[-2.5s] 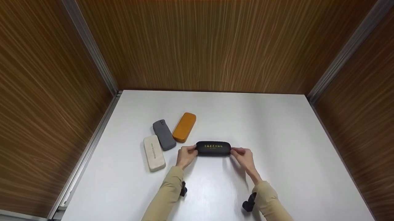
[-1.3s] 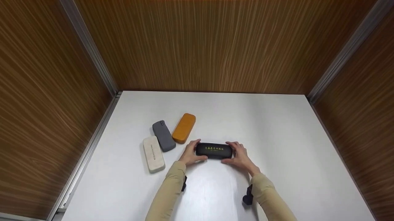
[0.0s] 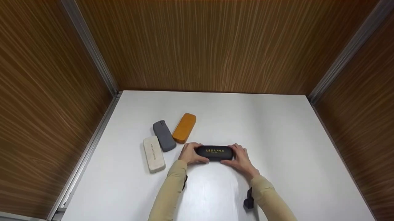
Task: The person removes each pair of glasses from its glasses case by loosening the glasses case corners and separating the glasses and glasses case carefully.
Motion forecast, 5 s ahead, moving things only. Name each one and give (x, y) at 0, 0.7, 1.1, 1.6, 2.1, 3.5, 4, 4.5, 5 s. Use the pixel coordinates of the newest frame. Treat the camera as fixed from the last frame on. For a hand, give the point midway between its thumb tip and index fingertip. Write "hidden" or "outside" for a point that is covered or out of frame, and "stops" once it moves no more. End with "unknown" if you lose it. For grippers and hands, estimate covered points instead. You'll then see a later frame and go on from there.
right hand: (227, 153) (231, 153) (227, 154) (227, 155) (229, 154) (233, 149) (224, 151) (220, 151) (219, 151)

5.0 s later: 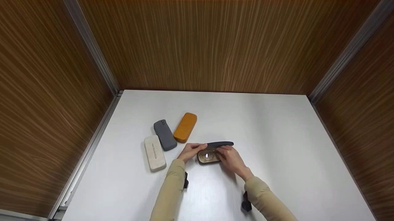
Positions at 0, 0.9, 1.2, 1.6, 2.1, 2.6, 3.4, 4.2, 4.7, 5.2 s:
wire-frame glasses: (215, 155) (215, 155) (215, 155) (215, 155) (216, 155) (222, 155) (244, 153) (252, 152) (253, 146) (252, 139)
right hand: (220, 150) (219, 150) (218, 152) (219, 152) (221, 152) (227, 153) (248, 149) (257, 146) (256, 140) (257, 134)

